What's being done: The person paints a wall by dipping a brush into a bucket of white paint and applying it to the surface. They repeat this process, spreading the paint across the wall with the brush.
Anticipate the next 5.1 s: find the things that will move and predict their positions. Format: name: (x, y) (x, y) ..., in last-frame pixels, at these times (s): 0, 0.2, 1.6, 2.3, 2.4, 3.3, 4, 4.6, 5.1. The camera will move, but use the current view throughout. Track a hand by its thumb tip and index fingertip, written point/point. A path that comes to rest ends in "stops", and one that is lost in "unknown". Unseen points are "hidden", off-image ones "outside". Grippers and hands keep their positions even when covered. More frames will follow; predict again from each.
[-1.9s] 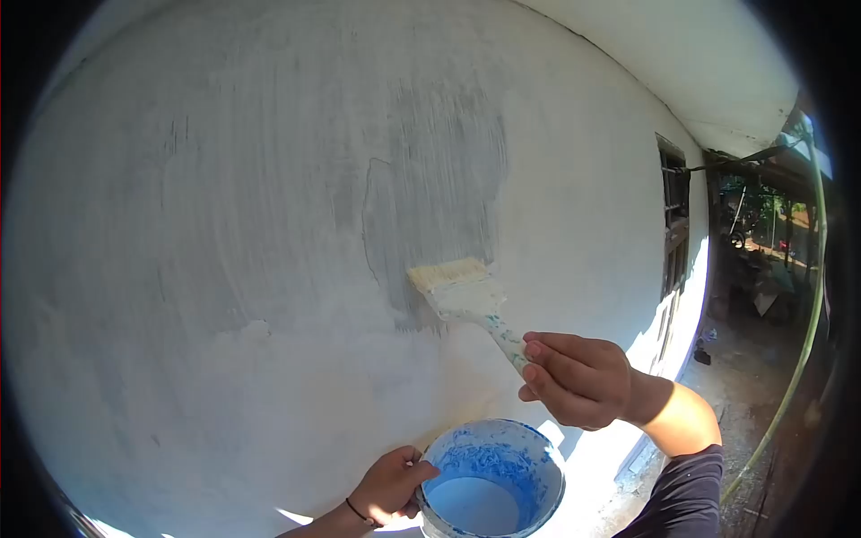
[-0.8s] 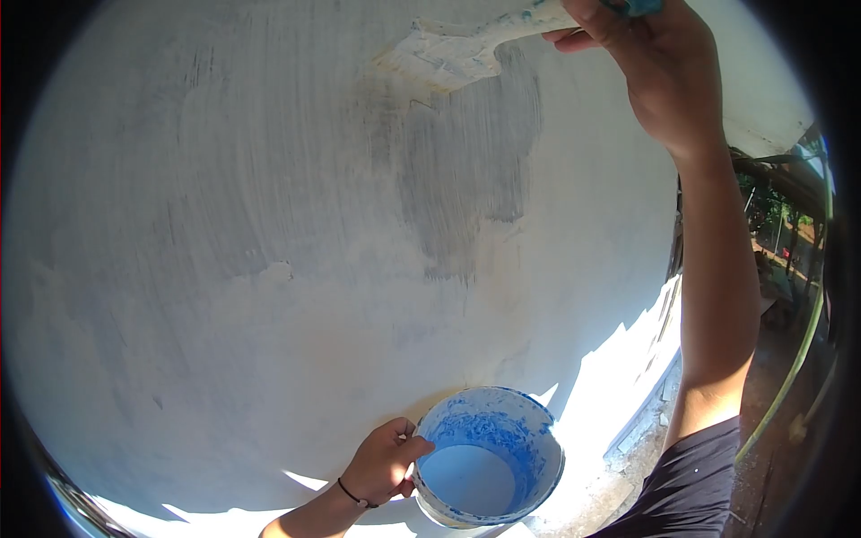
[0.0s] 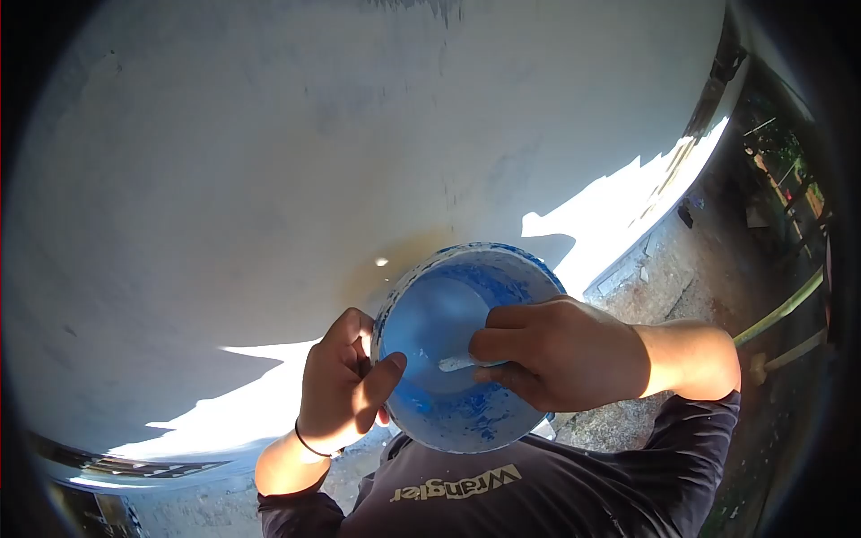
wide white paintbrush with teal handle tip: (460, 362) (451, 361) (484, 348) (483, 334) (492, 312) hidden hidden (238, 51) hidden
small blue and white paint bucket: (471, 348) (470, 352) (466, 357) (441, 356) (431, 352) (443, 330) (411, 380) (417, 369) (406, 364)
left hand: (400, 357)/(375, 354) (401, 365)/(376, 359) (405, 364)/(397, 360) (386, 355)/(373, 362) (365, 355)/(360, 357) (335, 317)/(329, 321) (320, 371)/(312, 369) (330, 350)/(323, 350) (322, 352)/(316, 355)
right hand: (489, 380)/(478, 359) (480, 377)/(466, 357) (512, 365)/(516, 355) (562, 309)/(562, 314) (583, 278)/(576, 282) unknown

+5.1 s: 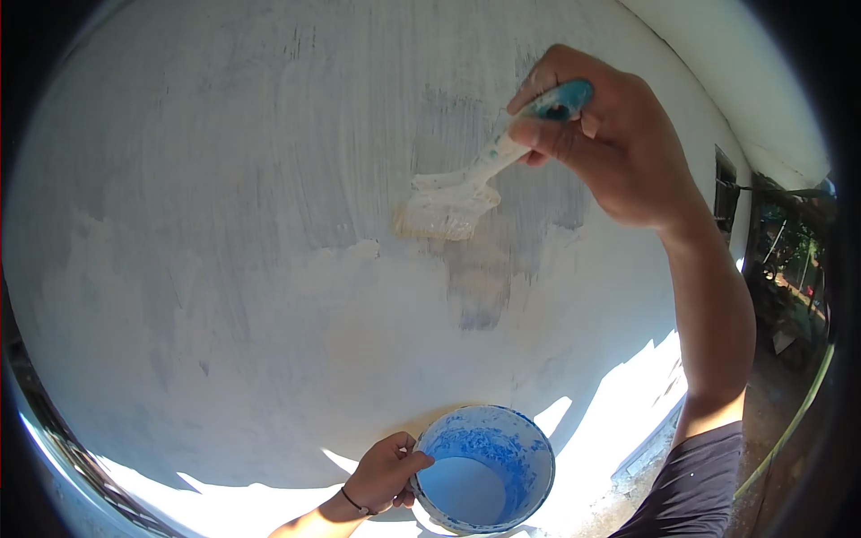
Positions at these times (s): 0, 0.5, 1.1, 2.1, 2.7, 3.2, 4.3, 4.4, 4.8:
wide white paintbrush with teal handle tip: (478, 178) (443, 241) (525, 436) (499, 466) (496, 490) (541, 434) (529, 135) (535, 181) (576, 81)
small blue and white paint bucket: (482, 469) (480, 472) (468, 477) (485, 493) (499, 495) (494, 476) (526, 449) (530, 448) (518, 457)
left hand: (431, 456)/(421, 460) (428, 461)/(419, 463) (417, 477)/(410, 474) (441, 496)/(432, 493) (464, 500)/(451, 500) (448, 475)/(437, 476) (470, 445)/(462, 446) (476, 437)/(468, 442) (461, 451)/(450, 454)
right hand: (518, 129)/(528, 120) (457, 339)/(475, 342) (576, 453)/(583, 422) (527, 448)/(531, 443) (512, 494)/(516, 484) (596, 408)/(592, 409) (534, 211)/(559, 203) (543, 268)/(568, 261) (657, 47)/(647, 44)

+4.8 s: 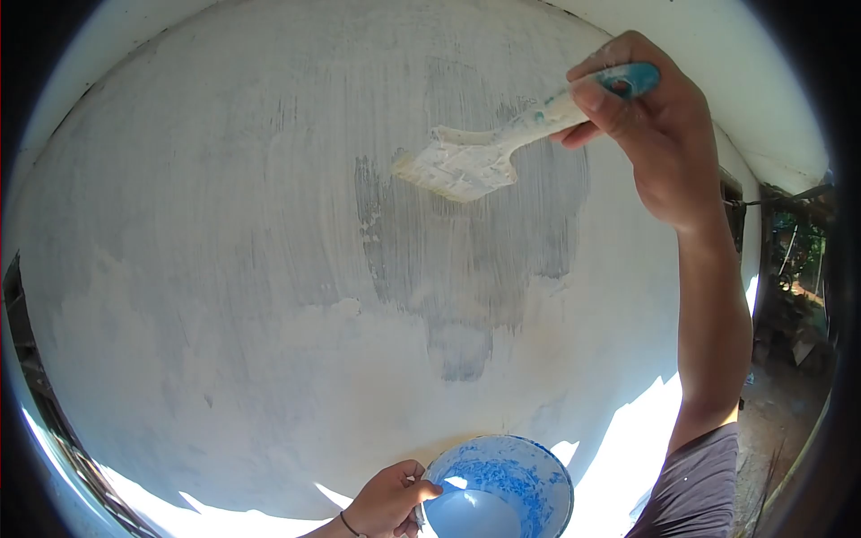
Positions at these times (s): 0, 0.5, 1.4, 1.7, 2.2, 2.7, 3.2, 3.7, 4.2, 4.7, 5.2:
wide white paintbrush with teal handle tip: (500, 145) (410, 45) (550, 383) (462, 497) (440, 516) (449, 523) (473, 509) (457, 509) (484, 497) (408, 274) (321, 50)
small blue and white paint bucket: (495, 495) (478, 499) (485, 496) (458, 519) (448, 520) (448, 523) (453, 527) (454, 526) (428, 523) (366, 521) (362, 519)
left hand: (439, 487)/(430, 489) (425, 491)/(417, 492) (431, 492)/(424, 491) (408, 518)/(401, 510) (405, 522)/(393, 517) (403, 527)/(389, 521) (407, 530)/(401, 528) (414, 531)/(406, 530) (376, 524)/(370, 524) (300, 494)/(300, 498) (304, 502)/(300, 504)
right hand: (577, 89)/(576, 86) (418, 18)/(452, 14) (612, 390)/(627, 358) (478, 500)/(479, 485) (452, 524)/(452, 514) (465, 529)/(466, 520) (499, 498)/(506, 492) (468, 523)/(476, 513) (537, 455)/(528, 461) (496, 208)/(482, 219) outside

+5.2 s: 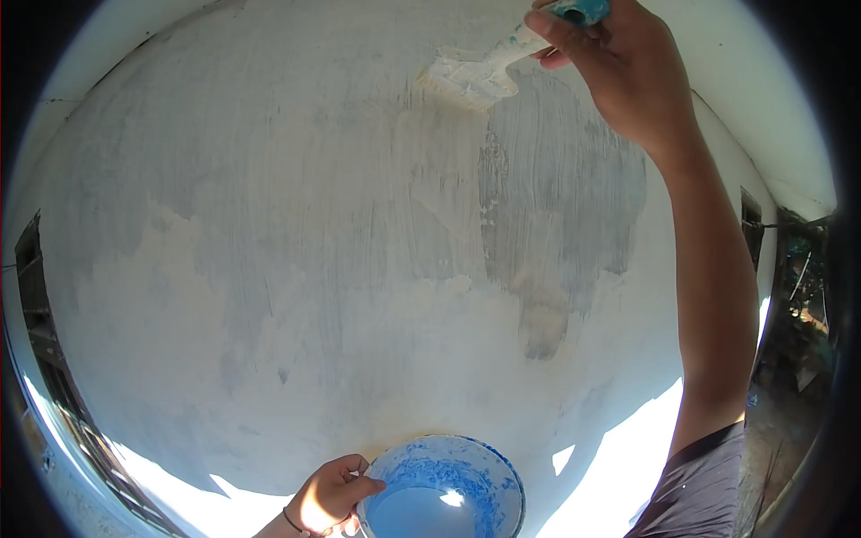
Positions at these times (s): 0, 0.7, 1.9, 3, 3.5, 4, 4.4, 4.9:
wide white paintbrush with teal handle tip: (495, 63) (474, 299) (471, 395) (469, 520) (489, 497) (479, 520) (468, 503) (432, 460)
small blue and white paint bucket: (440, 495) (440, 499) (445, 509) (471, 512) (481, 516) (484, 518) (450, 517) (385, 521)
left hand: (382, 482)/(375, 485) (387, 491)/(379, 492) (392, 501)/(384, 502) (429, 517)/(415, 514) (447, 523)/(437, 523) (455, 528)/(447, 532) (414, 524)/(406, 530) (322, 498)/(320, 503)
right hand: (527, 26)/(545, 31) (505, 335)/(523, 321) (503, 459)/(524, 450) (484, 528)/(479, 517) (504, 502)/(508, 492) (488, 530)/(493, 517) (501, 476)/(503, 472) (492, 406)/(477, 412)

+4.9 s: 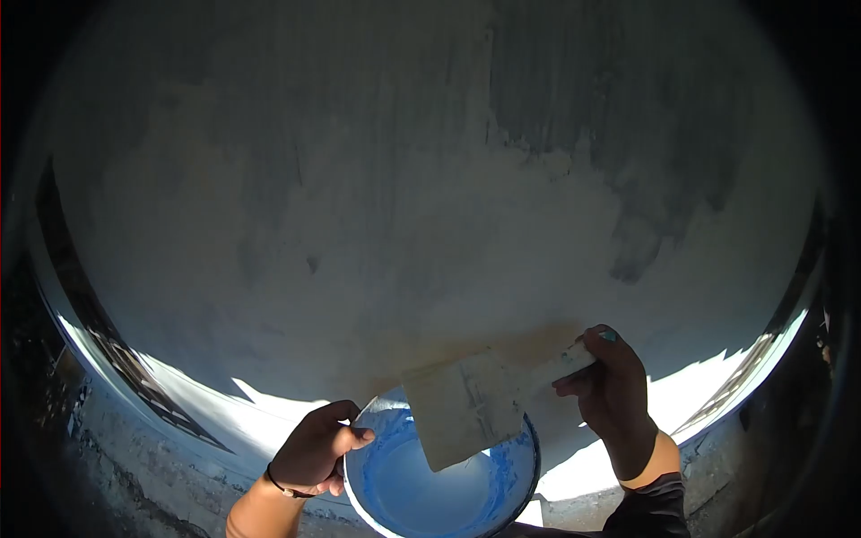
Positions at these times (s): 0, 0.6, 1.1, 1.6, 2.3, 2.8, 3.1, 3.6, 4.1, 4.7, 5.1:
wide white paintbrush with teal handle tip: (511, 389) outside (411, 257) (358, 2) (313, 311) outside (186, 23) (381, 449) (536, 465) (480, 469) (475, 453)
small blue and white paint bucket: (441, 464) (412, 451) (415, 441) (412, 446) (402, 465) (396, 471) (405, 477) (424, 489) (479, 467) stops
left hand: (366, 430)/(363, 433) (334, 418)/(325, 422) (349, 422)/(341, 424) (347, 434)/(342, 435) (338, 450)/(333, 449) (333, 462)/(330, 461) (337, 469)/(335, 466) (359, 483)/(352, 487) (413, 468)/(407, 466) (437, 470)/(428, 465) (441, 472)/(431, 475)

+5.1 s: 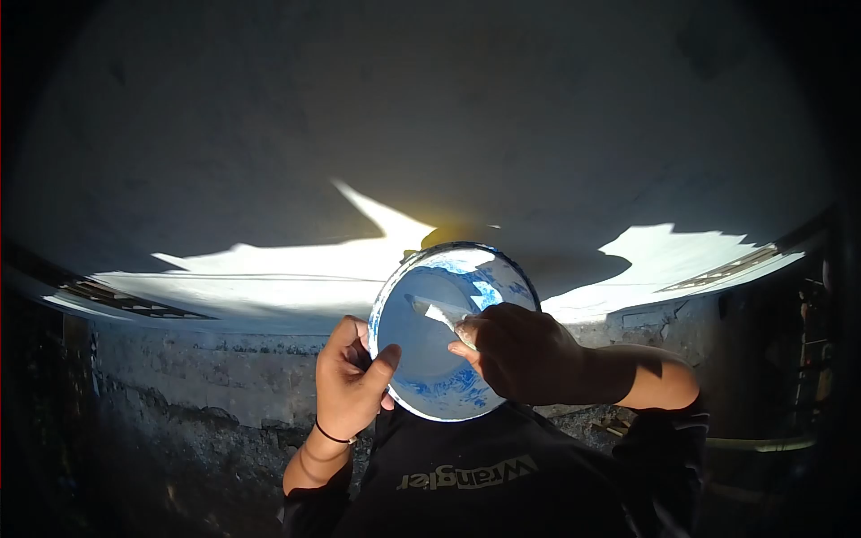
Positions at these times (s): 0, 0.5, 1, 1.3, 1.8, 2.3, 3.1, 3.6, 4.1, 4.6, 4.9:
wide white paintbrush with teal handle tip: (444, 319) (440, 316) hidden hidden (239, 169) (139, 323) (289, 311) (50, 295) (334, 446) (423, 368) (479, 360)
small blue and white paint bucket: (453, 332) (439, 325) (369, 342) (336, 363) (326, 359) (332, 357) (337, 357) (333, 360) (357, 364) (423, 356) (463, 348)
left hand: (396, 346)/(382, 350) (379, 339)/(367, 345) (252, 336)/(249, 333) (233, 354)/(231, 352) (260, 366)/(258, 364) (269, 367)/(266, 365) (285, 370)/(282, 370) (281, 379)/(281, 381) (294, 379)/(287, 381) (363, 381)/(347, 379) (397, 375)/(384, 372)

